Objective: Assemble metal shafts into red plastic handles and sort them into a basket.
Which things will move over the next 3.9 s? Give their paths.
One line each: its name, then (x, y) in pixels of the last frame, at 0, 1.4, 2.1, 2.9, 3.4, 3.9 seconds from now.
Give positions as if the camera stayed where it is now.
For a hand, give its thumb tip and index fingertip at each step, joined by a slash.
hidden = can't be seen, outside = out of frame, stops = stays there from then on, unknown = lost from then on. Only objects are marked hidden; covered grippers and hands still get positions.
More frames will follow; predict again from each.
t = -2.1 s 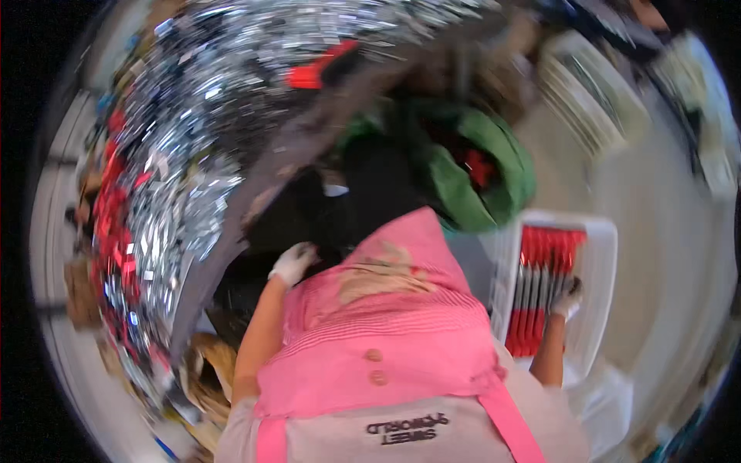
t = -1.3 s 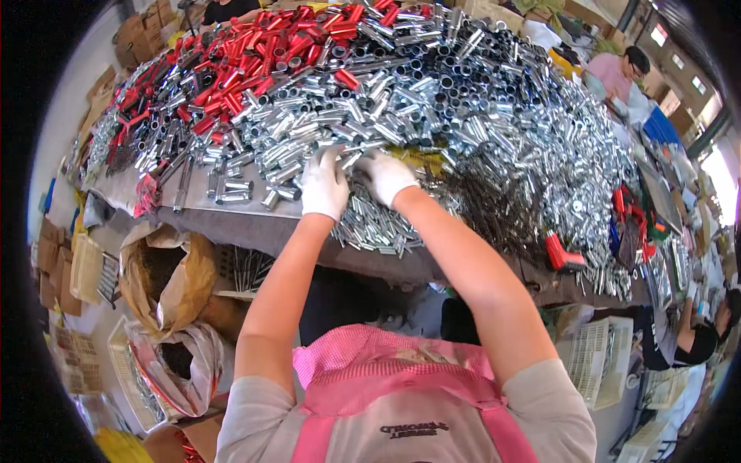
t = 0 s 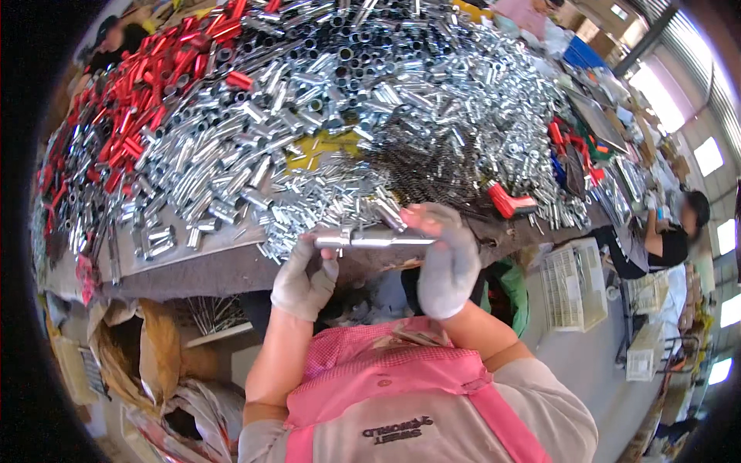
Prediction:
steel shaft with thin rod: (377, 240) (333, 215) (291, 201) (296, 196) (334, 216) (351, 279)
short steel sleeve: (332, 240) (322, 238) (283, 229) (287, 224) hidden hidden
long slotted steel tube: hidden hidden hidden (376, 48) (413, 130) (356, 285)
left hand: (302, 237)/(321, 229) (323, 229)/(328, 215) (294, 219)/(280, 210) (298, 214)/(288, 200) (318, 217)/(328, 211) (335, 281)/(347, 280)
right hand: (437, 237)/(419, 224) (438, 122)/(428, 118) (360, 48)/(374, 37) (383, 64)/(372, 60) (426, 113)/(420, 108) (378, 224)/(371, 241)

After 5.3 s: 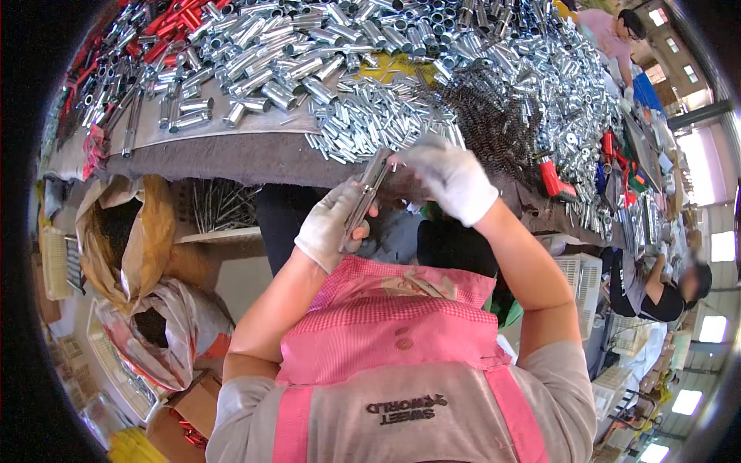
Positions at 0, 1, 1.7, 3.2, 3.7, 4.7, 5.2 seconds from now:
red plastic pistol-grip handle: (553, 182) (553, 182) (553, 182) (553, 182) (556, 183) (461, 278) (450, 257)
long slotted steel tube: (366, 199) (322, 166) (321, 177) hidden hidden hidden (340, 162)
red metal sleeve: hidden hidden (363, 96) (442, 216) (435, 232) (409, 276) (401, 216)
left hand: (351, 183)/(369, 188) (311, 175)/(318, 143) (331, 193)/(318, 174) (445, 245)/(450, 183) (442, 249)/(432, 232) (389, 284)/(394, 268) (328, 126)/(354, 108)
right hand: (418, 166)/(401, 158) (347, 80)/(332, 105) (370, 114)/(354, 93) (473, 219)/(474, 207) (548, 194)/(558, 179) (452, 282)/(443, 286) (428, 258)/(409, 235)

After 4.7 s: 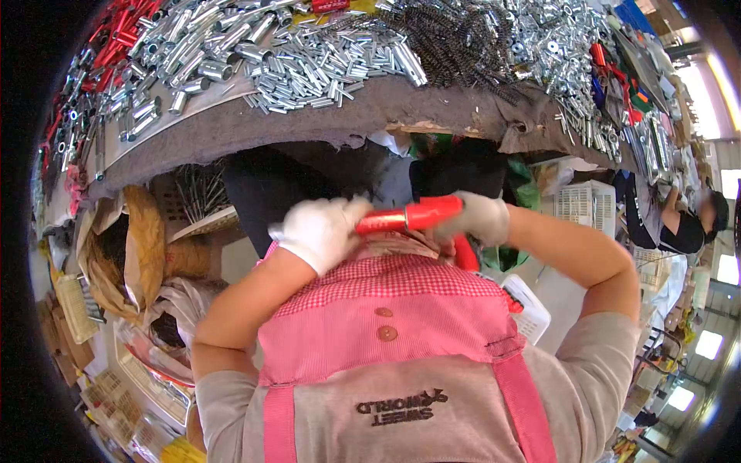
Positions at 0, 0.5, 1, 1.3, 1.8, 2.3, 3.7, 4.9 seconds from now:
red plastic pistol-grip handle: (438, 214) (393, 186) (407, 158) (421, 147) (373, 202) (356, 179) (340, 182) (289, 210)
long slotted steel tube: hidden (234, 111) (266, 71) (293, 46) (354, 100) (411, 119) (378, 102) (380, 185)
red metal sleeve: (381, 221) (326, 150) (346, 118) (365, 103) (361, 167) hidden (356, 157) hidden
small steel nozzle tip: hidden hidden hidden hidden hidden (467, 73) (399, 58) (465, 141)
left hand: (361, 235)/(364, 216) (214, 81)/(233, 53) (267, 40)/(296, 32) (295, 30)/(323, 29) (337, 87)/(365, 81) (406, 125)/(417, 114) (368, 111)/(386, 104) (394, 196)/(409, 179)
right hand: (430, 221)/(422, 227) (379, 195)/(361, 174) (380, 192)/(378, 147) (399, 175)/(389, 133) (528, 35)/(533, 30) (477, 76)/(464, 64) outside (457, 163)/(425, 102)

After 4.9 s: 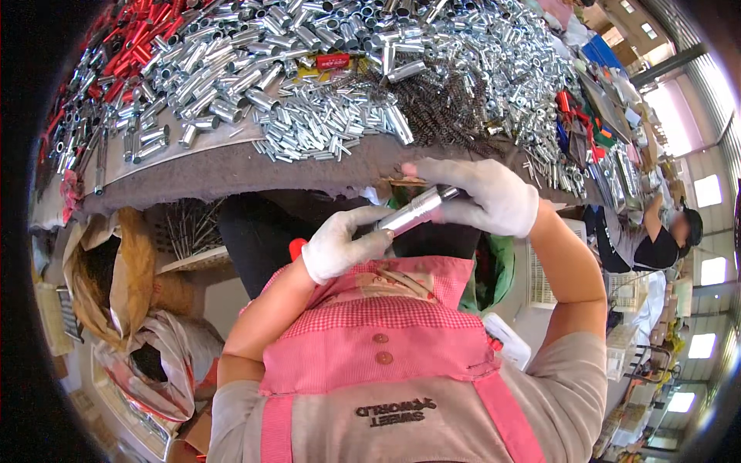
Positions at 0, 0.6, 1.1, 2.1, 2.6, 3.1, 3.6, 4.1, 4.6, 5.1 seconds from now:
red plastic pistol-grip handle: (298, 248) (302, 251) (271, 240) (408, 264) (378, 280) (376, 281) hidden hidden hidden hidden
long slotted steel tube: (376, 230) (380, 238) (371, 221) (316, 227) hidden hidden hidden hidden hidden hidden
red metal sleeve: hidden hidden hidden (357, 245) (366, 268) (367, 270) hidden hidden hidden hidden
steel front barrel cap: (415, 211) (422, 220) (407, 204) (292, 217) hidden hidden hidden hidden hidden hidden
left hand: (389, 239)/(400, 226) (398, 245)/(404, 230) (388, 222)/(388, 200) (280, 179)/(281, 181) (365, 268)/(361, 268) (362, 269)/(357, 271) (360, 246)/(359, 241) (358, 234)/(356, 235) (351, 233)/(347, 231) (348, 250)/(337, 240)
right hand: (443, 211)/(419, 161) (452, 207)/(435, 150) (442, 172)/(437, 161) (402, 288)/(402, 245) (385, 285)/(383, 263) (379, 282)/(380, 262) (346, 244)/(352, 240) (365, 253)/(367, 250) (367, 255)/(367, 251) (358, 262)/(366, 256)

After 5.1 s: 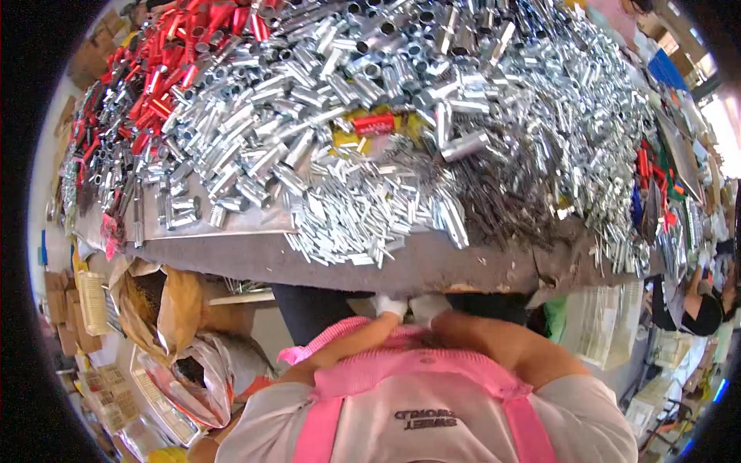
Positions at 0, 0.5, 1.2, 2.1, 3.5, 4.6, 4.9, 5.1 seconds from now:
red plastic pistol-grip handle: hidden hidden (512, 431) (521, 394) hidden hidden hidden hidden
long slotted steel tube: hidden hidden (530, 392) (494, 412) hidden hidden hidden hidden
steel shaft with thin rod: hidden hidden hidden hidden (364, 122) (416, 260) (399, 309) (400, 318)
short steel sleeve: hidden hidden hidden hidden hidden (376, 235) (386, 303) (393, 344)
left hand: (400, 295)/(391, 284) (410, 300)/(409, 279) (521, 373)/(547, 370) (442, 320)/(448, 314) (327, 99)/(339, 81) (352, 232)/(374, 225) (404, 328)/(409, 299) (391, 309)/(413, 326)
right hand: (406, 319)/(415, 311) (419, 318)/(421, 309) (506, 432)/(511, 426) (508, 429)/(512, 428) (401, 117)/(387, 110) (456, 291)/(440, 264) (404, 315)/(427, 271) (410, 277)/(372, 276)

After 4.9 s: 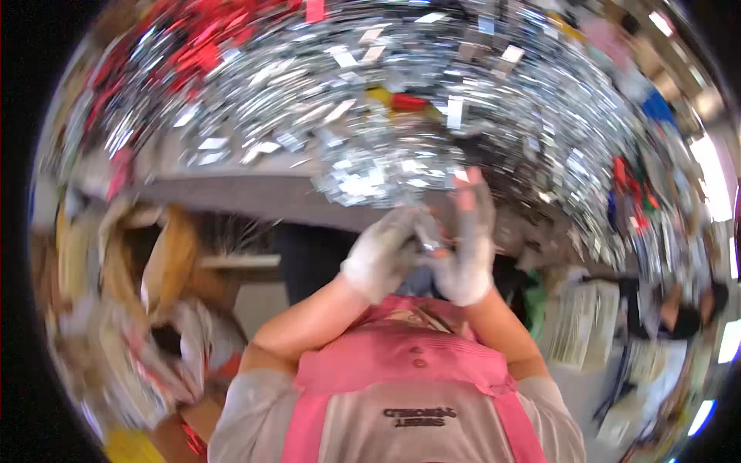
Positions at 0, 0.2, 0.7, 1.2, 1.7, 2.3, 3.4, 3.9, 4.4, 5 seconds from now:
steel shaft with thin rod: (428, 231) (420, 253) (323, 245) (370, 206) (401, 215) (407, 190) (413, 217) (401, 267) (385, 263) (372, 235)
short steel sleeve: (408, 240) (409, 281) (312, 294) (356, 260) (367, 242) hidden hidden hidden hidden hidden
long slotted steel tube: hidden hidden hidden hidden hidden hidden (479, 196) (403, 279) (390, 264) (369, 247)
left hand: (426, 256)/(434, 228) (416, 239)/(432, 258) (314, 257)/(330, 240) (359, 221)/(374, 210) (380, 218)/(397, 221) (383, 204)/(388, 196) (383, 217)/(392, 224) (389, 251)/(410, 265) (379, 256)/(396, 257) (361, 237)/(376, 228)
right hand: (430, 239)/(462, 186) (433, 216)/(398, 216) (484, 154)/(490, 143) (498, 119)/(499, 106) (464, 163)/(451, 165) (420, 170)/(411, 158) (492, 201)/(490, 184) (439, 245)/(426, 257) (419, 214)/(408, 212) (401, 232)/(399, 220)

